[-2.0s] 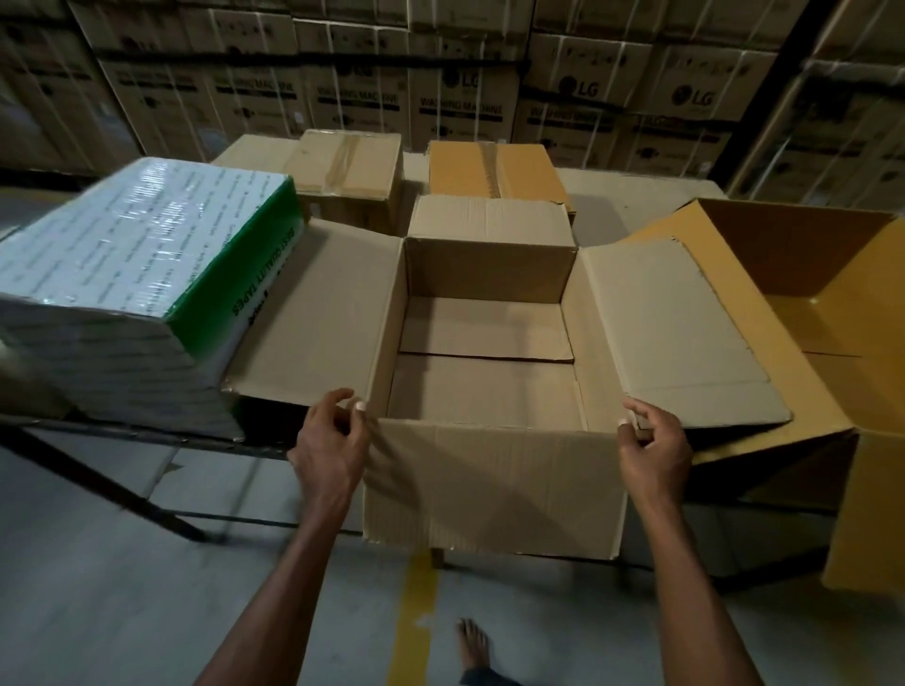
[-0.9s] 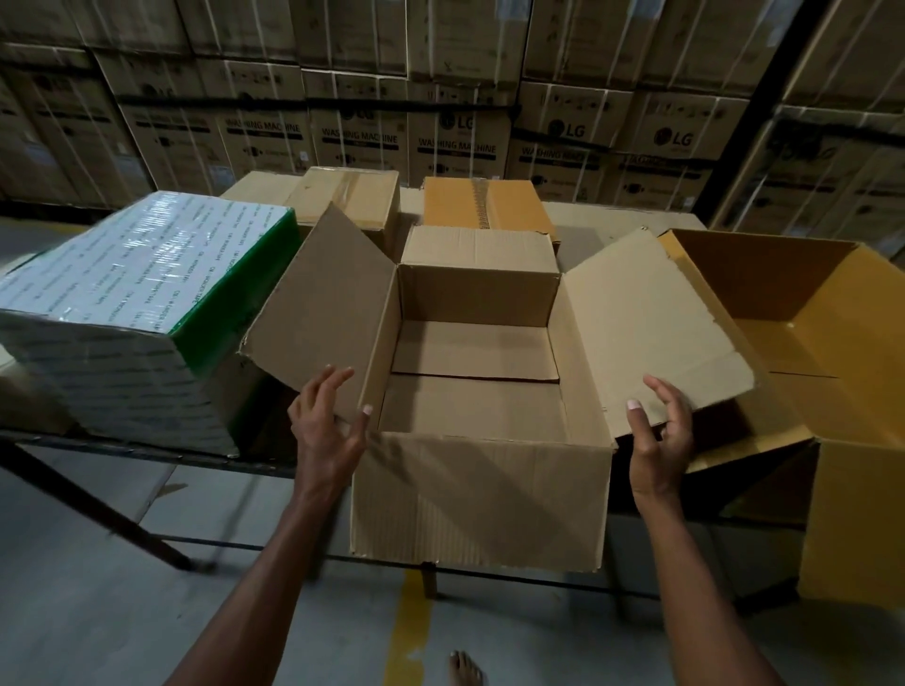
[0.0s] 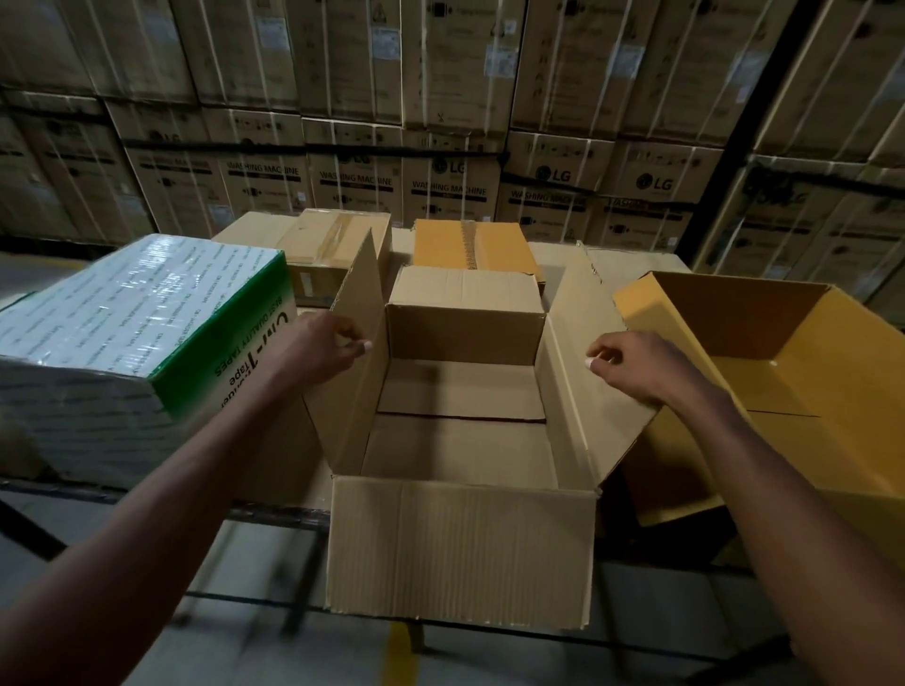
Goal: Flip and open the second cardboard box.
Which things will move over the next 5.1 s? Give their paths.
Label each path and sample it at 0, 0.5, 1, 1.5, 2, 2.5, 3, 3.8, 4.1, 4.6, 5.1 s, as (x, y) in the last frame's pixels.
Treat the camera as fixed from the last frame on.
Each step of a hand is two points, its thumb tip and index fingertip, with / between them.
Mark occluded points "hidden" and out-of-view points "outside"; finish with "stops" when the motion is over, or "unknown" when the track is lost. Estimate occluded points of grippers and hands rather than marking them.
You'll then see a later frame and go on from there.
open brown cardboard box: (461, 417) (462, 416) (463, 413) (461, 401) (522, 332) (800, 332) (895, 332) (823, 336) (830, 328) (787, 371) (759, 415)
left hand: (370, 340)/(361, 340) (389, 316)/(375, 320) (353, 302)/(349, 310) (324, 251)/(313, 264) (384, 120)/(368, 119) (795, 51)/(766, 32) outside (838, 146)/(826, 136) (846, 146)/(833, 136) (791, 233)/(781, 232) (753, 303)/(748, 315)
right hand: (590, 359)/(591, 350) (565, 321)/(570, 324) (586, 317)/(596, 332) (634, 283)/(640, 307) (851, 166)/(845, 198) outside outside outside outside outside outside

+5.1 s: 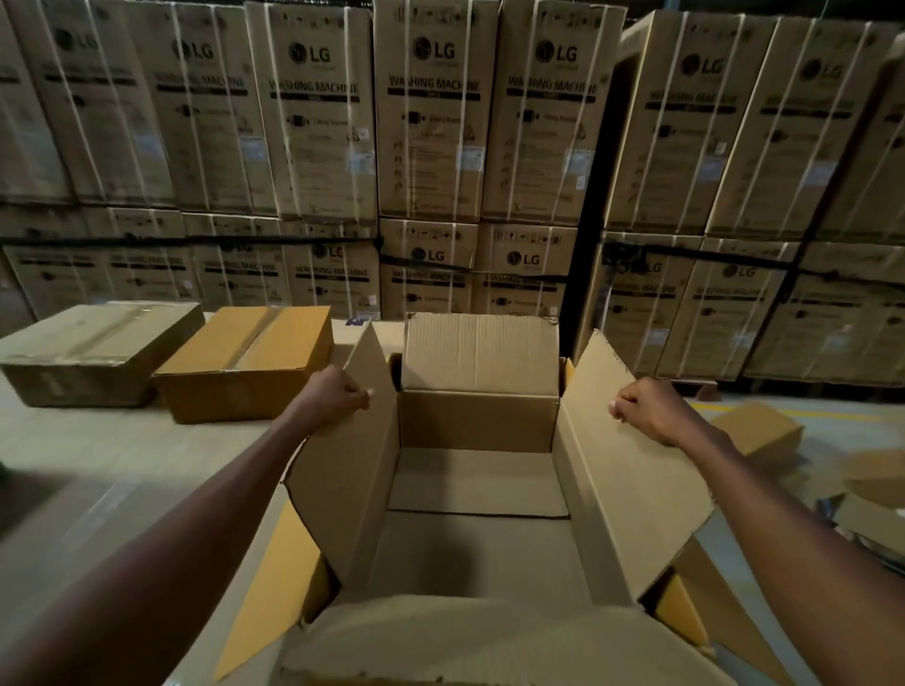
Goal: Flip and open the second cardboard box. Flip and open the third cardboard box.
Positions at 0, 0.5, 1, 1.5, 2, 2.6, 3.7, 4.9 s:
open brown cardboard box: (478, 506) (481, 511) (483, 513) (583, 427) stops
orange cardboard box with printed tape: (247, 362) (247, 362) (247, 362) (247, 362) (247, 362) (247, 362) (247, 362) (187, 412)
left hand: (369, 393)/(364, 406) (377, 398)/(371, 411) (379, 387)/(374, 400) (347, 438)/(353, 446) (95, 600)/(132, 609) (3, 613)/(28, 614) (157, 413)/(146, 401) (83, 483)/(70, 455)
right hand: (615, 408)/(631, 428) (622, 412)/(649, 432) (628, 392)/(631, 410) (592, 437)/(589, 441) (230, 523)/(211, 530) (70, 571)/(69, 574) (259, 407)/(295, 399) (206, 466)/(261, 455)

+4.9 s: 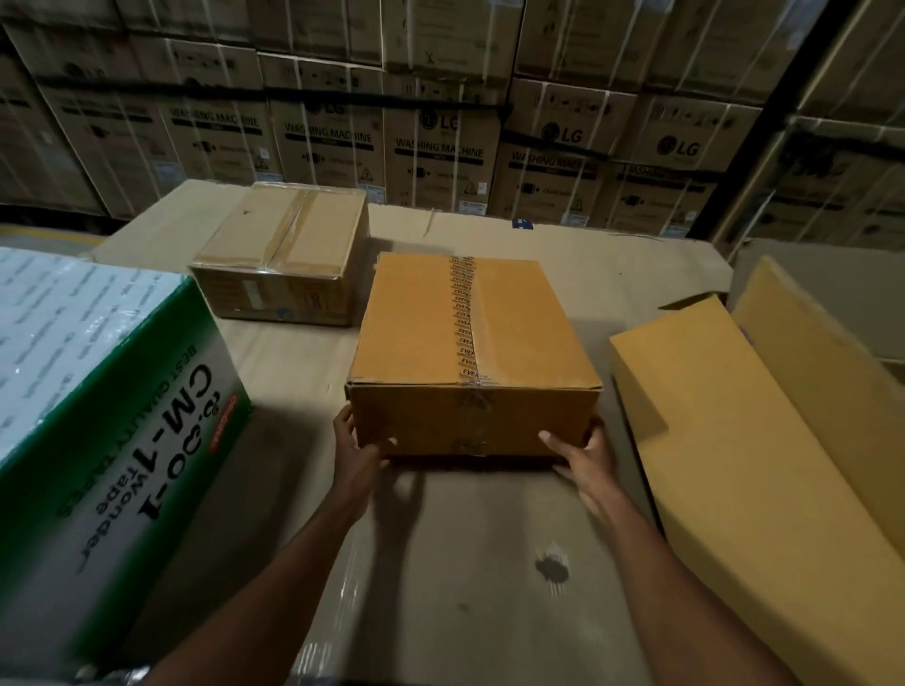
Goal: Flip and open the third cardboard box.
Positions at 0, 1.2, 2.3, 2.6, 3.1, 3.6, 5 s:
orange cardboard box with printed tape: (471, 354) (481, 369) (476, 422) (465, 474) (469, 480) (469, 493) (468, 493)
left hand: (397, 443)/(363, 404) (388, 412)/(317, 332) (391, 418)/(349, 404) (381, 460)/(349, 450) (492, 456)/(481, 432) (589, 420)/(594, 388) (492, 546)/(497, 490)
right hand: (538, 432)/(573, 415) (578, 422)/(643, 364) (577, 434)/(612, 410) (559, 472)/(595, 452) (467, 560)/(473, 515) (596, 493)/(592, 450) (475, 482)/(442, 490)

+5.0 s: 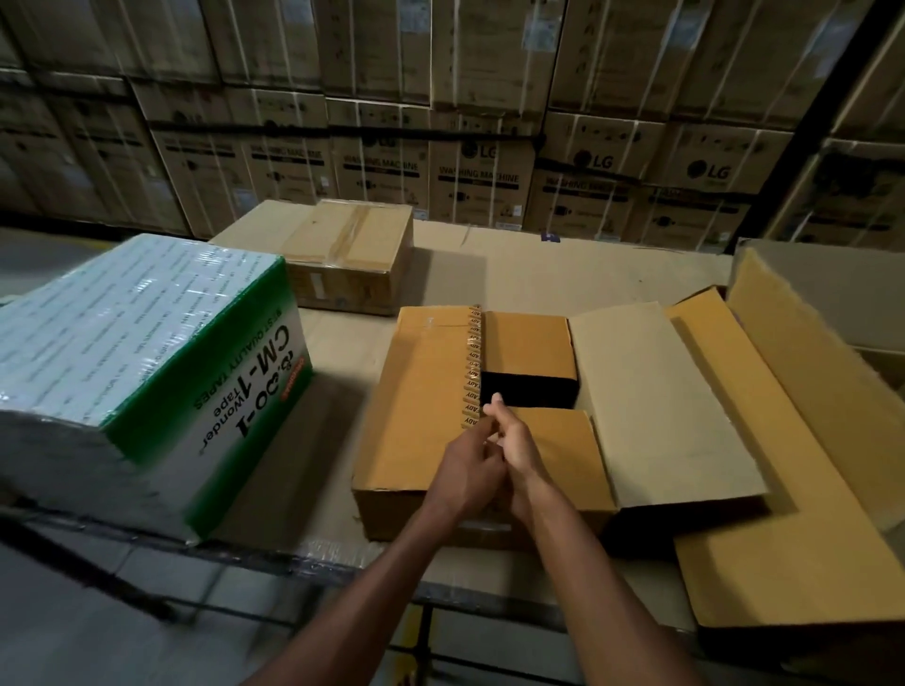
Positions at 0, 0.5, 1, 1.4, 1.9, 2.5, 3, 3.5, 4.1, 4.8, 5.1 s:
orange cardboard box with printed tape: (484, 421) (480, 412) (481, 415) (482, 414) (487, 419) (484, 457) (481, 444) (481, 420) (477, 408) stops
left hand: (498, 444)/(505, 410) (421, 398)/(407, 376) (419, 424)/(399, 413) (453, 408)/(438, 381) (479, 359)/(464, 378) (470, 548)/(451, 536) (468, 477)/(453, 489) (457, 414)/(446, 371) (450, 327)/(439, 284) (450, 336)/(437, 309) (443, 380)/(439, 376)

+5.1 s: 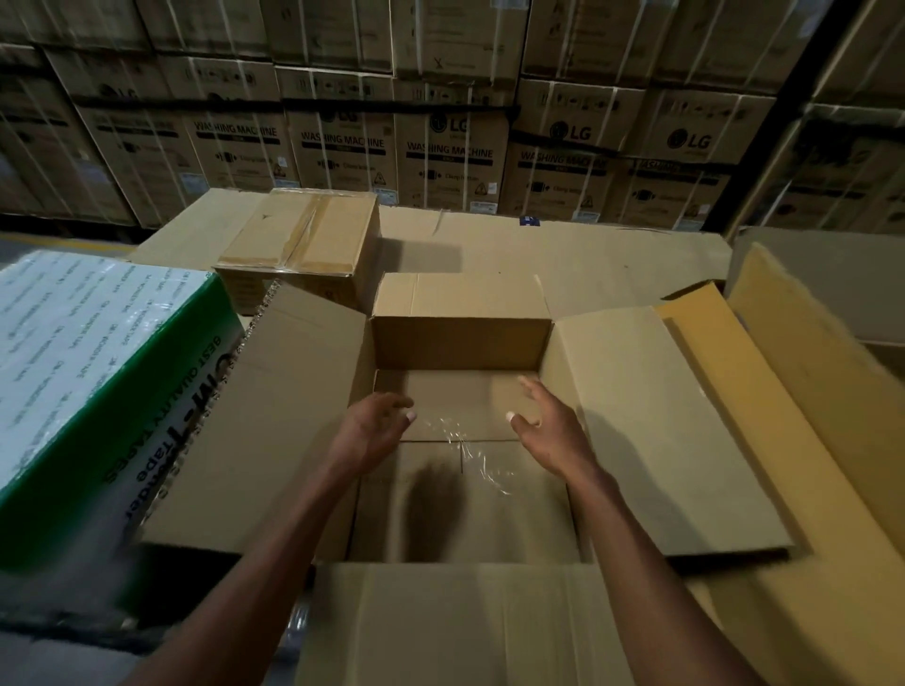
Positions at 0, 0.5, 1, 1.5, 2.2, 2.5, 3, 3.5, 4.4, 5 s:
orange cardboard box with printed tape: (464, 446) (469, 470) (465, 483) (465, 498) (461, 466) (458, 460) (458, 512) (504, 627) hidden hidden
left hand: (417, 413)/(412, 406) (347, 534)/(343, 523) (322, 566)/(313, 518) (290, 491)/(297, 480) (342, 391)/(327, 389) (354, 370)/(334, 389) (301, 380)/(294, 401) (251, 456)/(240, 510) unknown
right hand: (510, 414)/(521, 375) (602, 550)/(608, 502) (638, 536)/(673, 491) (661, 484)/(655, 441) (591, 384)/(588, 375) (588, 365)/(590, 366) (653, 399)/(653, 425) (812, 444)/(823, 509) unknown

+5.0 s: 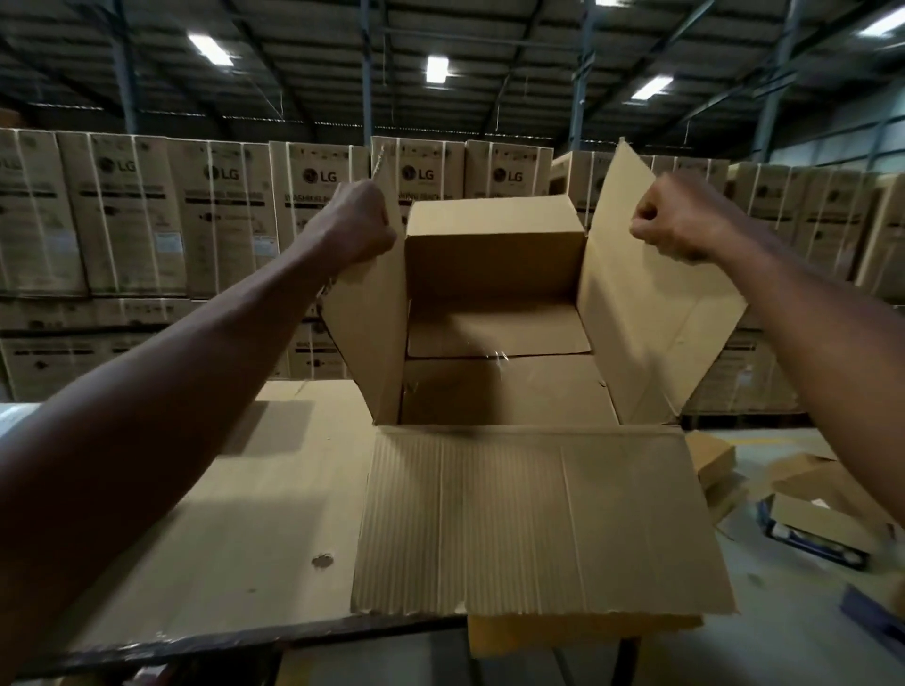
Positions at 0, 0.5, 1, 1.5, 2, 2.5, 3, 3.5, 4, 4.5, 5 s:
orange cardboard box with printed tape: (502, 354) (543, 350) (536, 374) (527, 419) (520, 463) (518, 481) (518, 481) (518, 480) (517, 469) stops
left hand: (389, 230)/(384, 231) (462, 254)/(457, 258) (468, 283)/(465, 287) (466, 338)/(464, 337) (463, 388)/(467, 387) (462, 413)/(465, 415) (451, 408)/(448, 411) (459, 410)/(455, 413) (476, 392)/(469, 395) (367, 461)/(367, 469) (244, 540)/(254, 550)
right hand: (636, 222)/(639, 229) (645, 245)/(645, 252) (623, 283)/(624, 289) (603, 331)/(604, 336) (590, 378)/(595, 386) (594, 400)/(599, 407) (610, 409)/(611, 412) (608, 411)/(610, 415) (585, 390)/(583, 395) (445, 432)/(437, 436) (287, 528)/(284, 536)

